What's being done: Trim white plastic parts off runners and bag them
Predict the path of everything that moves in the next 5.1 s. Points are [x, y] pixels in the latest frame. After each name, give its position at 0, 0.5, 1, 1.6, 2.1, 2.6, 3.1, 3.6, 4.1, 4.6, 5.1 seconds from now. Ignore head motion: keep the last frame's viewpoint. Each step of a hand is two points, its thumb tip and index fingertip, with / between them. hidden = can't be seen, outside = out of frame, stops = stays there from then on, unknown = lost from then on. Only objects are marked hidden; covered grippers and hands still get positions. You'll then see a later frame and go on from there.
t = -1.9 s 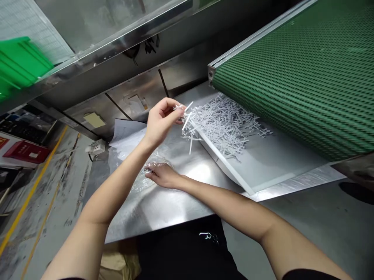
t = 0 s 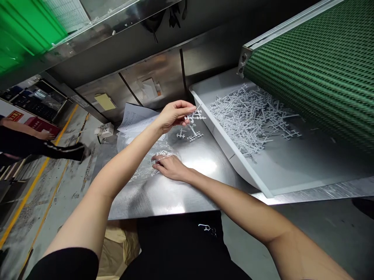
bunch of white plastic runners: [193, 124] [192, 131] [191, 130] [188, 134] stops
white plastic runner with parts: hidden hidden hidden hidden hidden [189, 112] [190, 108] [178, 113] [175, 121] [176, 127] [179, 125]
small metal clippers: [155, 162] [156, 161] [155, 162] [156, 163] [155, 163] [154, 164] [153, 164] [148, 183] [189, 121] [186, 122] [190, 120]
left hand: [196, 107]/[191, 107] [189, 125]/[190, 119] [186, 122]/[191, 115] [182, 119]/[182, 119] [173, 126]/[175, 129] [182, 115]/[182, 121] [184, 113]/[180, 122] [171, 118]/[172, 123] [168, 125]/[168, 131] [172, 129]/[170, 137] [177, 128]/[173, 136]
right hand: [153, 165]/[151, 161] [153, 165]/[152, 163] [154, 166]/[152, 164] [154, 166]/[151, 163] [154, 166]/[153, 164] [154, 167]/[156, 167] [154, 166]/[156, 168] [149, 186]/[147, 183] [184, 120]/[187, 117] [180, 124]/[184, 120] [184, 121]/[189, 117]

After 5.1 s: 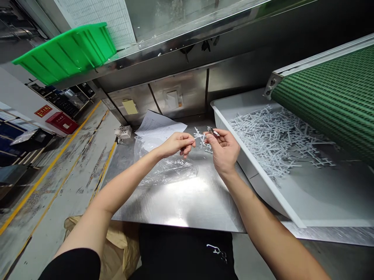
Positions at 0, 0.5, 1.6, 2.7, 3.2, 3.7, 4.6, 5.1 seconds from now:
white plastic runner with parts: [201, 137] [202, 134] [203, 132] [203, 135] [204, 133] [206, 133] [193, 148] [169, 186]
small metal clippers: [213, 133] [214, 132] [211, 134] [212, 137] [214, 136] [216, 134] [198, 142] [179, 154]
left hand: [199, 139]/[193, 146] [198, 137]/[197, 144] [198, 132]/[204, 123] [196, 130]/[198, 129] [195, 136]/[198, 141] [194, 148]/[192, 153] [190, 151]/[193, 153] [166, 191]/[169, 189]
right hand: [207, 133]/[211, 130] [208, 132]/[213, 129] [207, 135]/[209, 130] [204, 136]/[207, 131] [208, 136]/[211, 131] [209, 135]/[215, 131] [195, 146]/[198, 140] [179, 157]/[178, 155]

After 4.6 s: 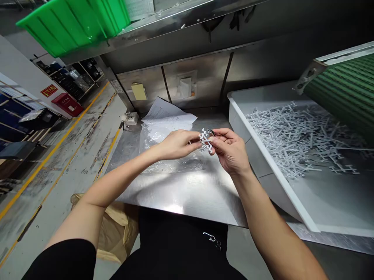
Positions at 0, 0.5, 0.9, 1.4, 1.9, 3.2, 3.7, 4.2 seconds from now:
white plastic runner with parts: [206, 140] [174, 176] [173, 151] [173, 170] [179, 172] stops
small metal clippers: [212, 134] [190, 145] [187, 175] [182, 168] stops
left hand: [203, 142]/[204, 145] [172, 180]/[174, 178] [172, 157]/[174, 156] [167, 170]/[170, 172] [174, 174]/[177, 174] [175, 174]/[178, 175] [175, 174]/[178, 176] [176, 174]/[178, 172]
right hand: [209, 138]/[212, 132] [191, 148]/[188, 145] [187, 175]/[186, 173] [184, 170]/[183, 167] [182, 167]/[182, 164] [184, 167]/[182, 166] stops

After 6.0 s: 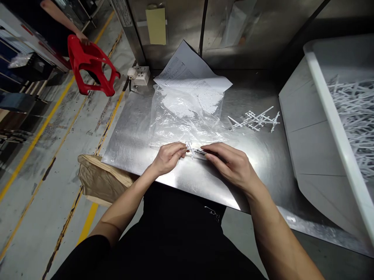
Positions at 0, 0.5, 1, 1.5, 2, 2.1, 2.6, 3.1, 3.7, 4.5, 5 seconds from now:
small metal clippers: [199, 152] [200, 152] [200, 151] [201, 146] [196, 152] [196, 153] [197, 149] [202, 144] [200, 145] [200, 145] [197, 147]
left hand: [186, 148]/[185, 157] [185, 148]/[185, 157] [185, 148]/[186, 156] [185, 145]/[186, 152] [183, 145]/[184, 152] [183, 145]/[185, 150] [185, 146]/[188, 146] [188, 151]/[190, 154] [189, 154]/[192, 158] [190, 154]/[190, 159] [191, 153]/[192, 156]
right hand: [206, 154]/[199, 150] [205, 153]/[199, 149] [204, 153]/[199, 149] [205, 148]/[202, 145] [200, 154]/[198, 149] [199, 155]/[197, 149] [200, 150]/[198, 149] [204, 146]/[202, 143] [203, 147]/[200, 143] [202, 145]/[200, 145] [201, 149]/[199, 146]

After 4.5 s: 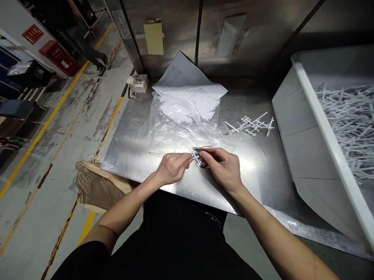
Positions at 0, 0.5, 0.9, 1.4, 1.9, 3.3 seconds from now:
white plastic runner with parts: [196, 157] [195, 159] [196, 159] [196, 157] [189, 152] [190, 154]
left hand: [189, 160]/[189, 165] [190, 159]/[191, 161] [191, 159]/[192, 161] [191, 159]/[193, 158] [184, 153]/[184, 161] [186, 152]/[187, 157]

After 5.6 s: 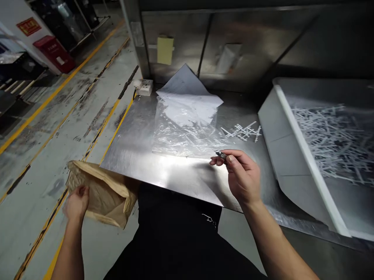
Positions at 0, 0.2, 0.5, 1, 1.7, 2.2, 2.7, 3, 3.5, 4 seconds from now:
white plastic runner with parts: hidden hidden hidden [231, 131] [209, 167] [182, 141] [191, 145] [192, 150] [193, 149] [195, 152]
small metal clippers: [221, 155] [251, 155] [248, 157] [246, 158] [218, 165] [196, 145] [199, 133] [198, 137] [196, 142] [196, 145]
left hand: [89, 186]/[87, 188] [86, 168]/[85, 164] [186, 132]/[195, 128] [219, 127]/[225, 131] [202, 166]/[201, 169] [176, 141]/[179, 142] [185, 145]/[186, 145] [188, 149]/[187, 151] [190, 150]/[191, 155] [190, 152]/[191, 158]
right hand: [227, 154]/[221, 153] [259, 156]/[251, 155] [251, 161]/[246, 156] [250, 162]/[243, 157] [221, 169]/[218, 163] [197, 149]/[194, 143] [199, 135]/[197, 131] [200, 140]/[196, 137] [199, 144]/[195, 142] [198, 146]/[195, 145]

